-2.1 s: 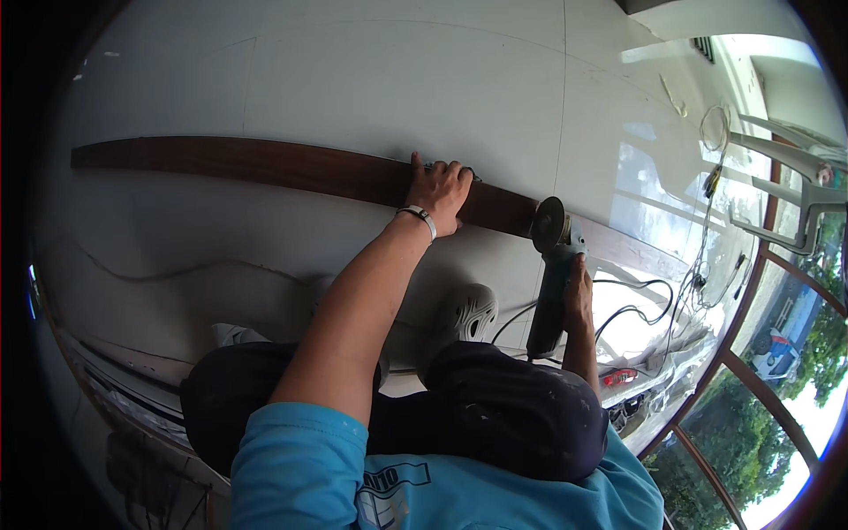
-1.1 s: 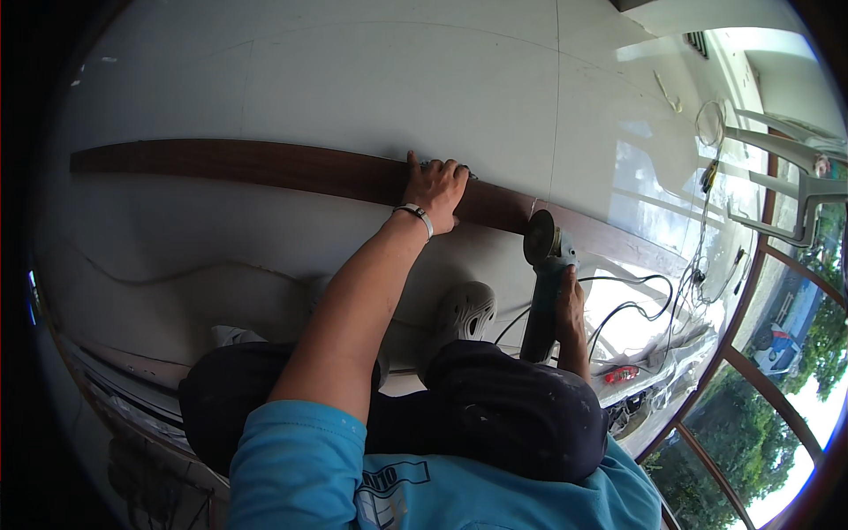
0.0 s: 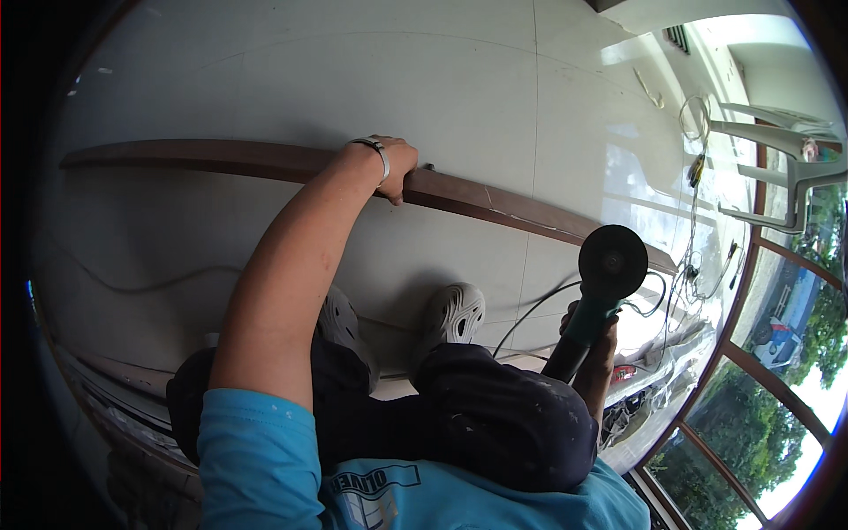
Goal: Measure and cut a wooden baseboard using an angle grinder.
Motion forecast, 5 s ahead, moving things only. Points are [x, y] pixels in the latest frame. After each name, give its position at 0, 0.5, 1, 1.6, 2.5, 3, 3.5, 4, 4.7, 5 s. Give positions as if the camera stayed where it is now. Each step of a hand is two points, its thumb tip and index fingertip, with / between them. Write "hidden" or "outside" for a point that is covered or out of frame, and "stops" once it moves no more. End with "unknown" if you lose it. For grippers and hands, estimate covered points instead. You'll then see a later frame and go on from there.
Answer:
green corded angle grinder: [596, 302] [595, 279] [595, 253] [554, 141] [507, 188] [511, 183] [504, 180] stops
long brown wood-grain baseboard: [411, 185] [400, 179] [344, 179] [355, 179] [368, 181] stops
left hand: [393, 206]/[404, 171] [388, 184]/[408, 173] [304, 192]/[322, 173] [540, 239]/[524, 189] [365, 166]/[328, 183] [368, 163]/[329, 177] stops
right hand: [618, 318]/[584, 297] [621, 290]/[583, 269] [639, 251]/[581, 238] [604, 151]/[543, 120] [497, 168]/[503, 166] [495, 166]/[509, 160] [489, 163]/[500, 155] [488, 165]/[500, 155] [487, 168]/[503, 161] [491, 170]/[509, 164]

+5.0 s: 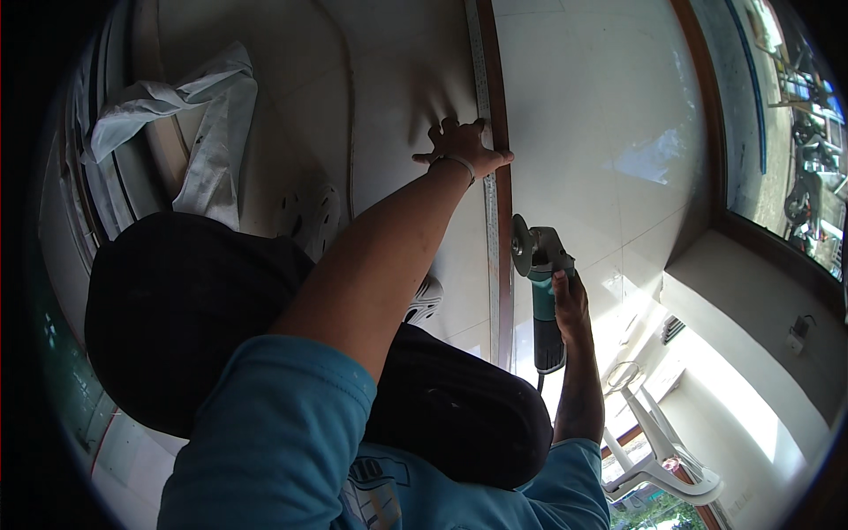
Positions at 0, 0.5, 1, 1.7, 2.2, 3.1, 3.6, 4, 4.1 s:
green corded angle grinder: [542, 280] [544, 276] [544, 278] [540, 284] [544, 301] [587, 327] [565, 344] [517, 419] [505, 429]
long brown wood-grain baseboard: [498, 168] [498, 169] [498, 169] [499, 170] [497, 173] [503, 140] [503, 140] [472, 147] [469, 157]
left hand: [510, 160]/[475, 123] [515, 161]/[479, 123] [514, 162]/[480, 125] [512, 161]/[478, 124] [511, 161]/[478, 125] [520, 391]/[535, 367] [500, 362]/[510, 332] [494, 120]/[461, 107] [482, 119]/[456, 106]
right hand: [560, 267]/[554, 272] [563, 265]/[556, 262] [561, 267]/[555, 264] [555, 272]/[552, 275] [562, 292]/[553, 287] [585, 347]/[583, 318] [539, 346]/[547, 341] [507, 415]/[509, 416] [499, 421]/[500, 422]

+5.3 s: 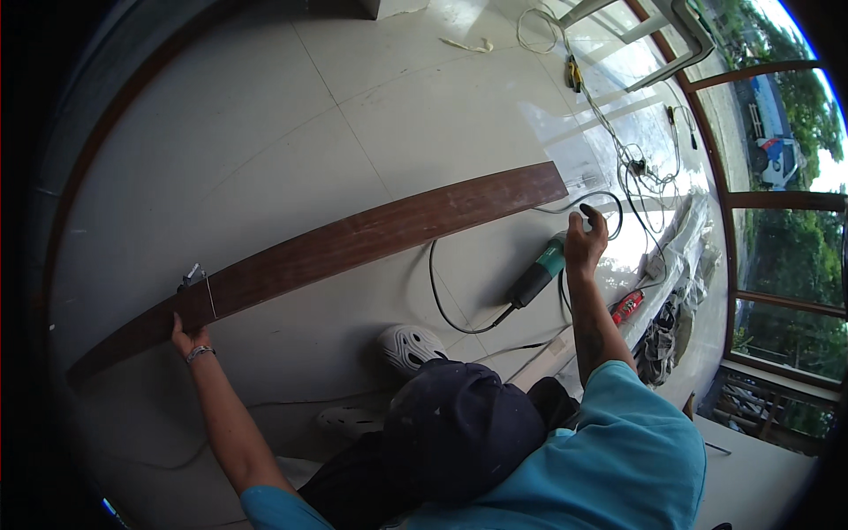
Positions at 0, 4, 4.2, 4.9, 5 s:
long brown wood-grain baseboard: [236, 286] [181, 359] stops
silver metal channel offcut: hidden [93, 393] [125, 375] [141, 356] [140, 358]
left hand: [173, 311]/[177, 305] [80, 368]/[85, 378] [124, 372]/[140, 384] [200, 325]/[206, 334] [198, 331]/[204, 336]

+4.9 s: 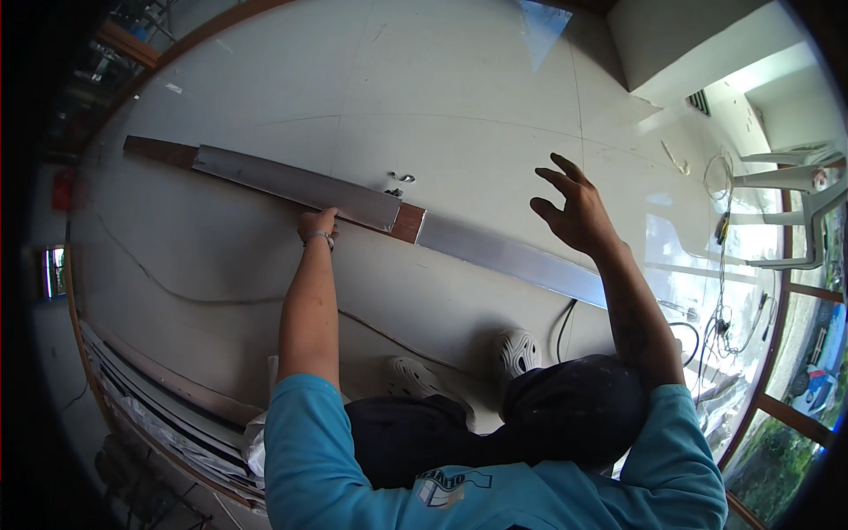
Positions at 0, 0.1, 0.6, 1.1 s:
silver metal channel offcut: [298, 184] [293, 186] [383, 116] [383, 116]
left hand: [332, 207]/[329, 218] [325, 210]/[325, 218] [392, 159]/[389, 172] [374, 224]/[363, 216]
right hand: [539, 203]/[541, 170] [545, 204]/[549, 173] [527, 236]/[526, 211] [531, 281]/[524, 228]

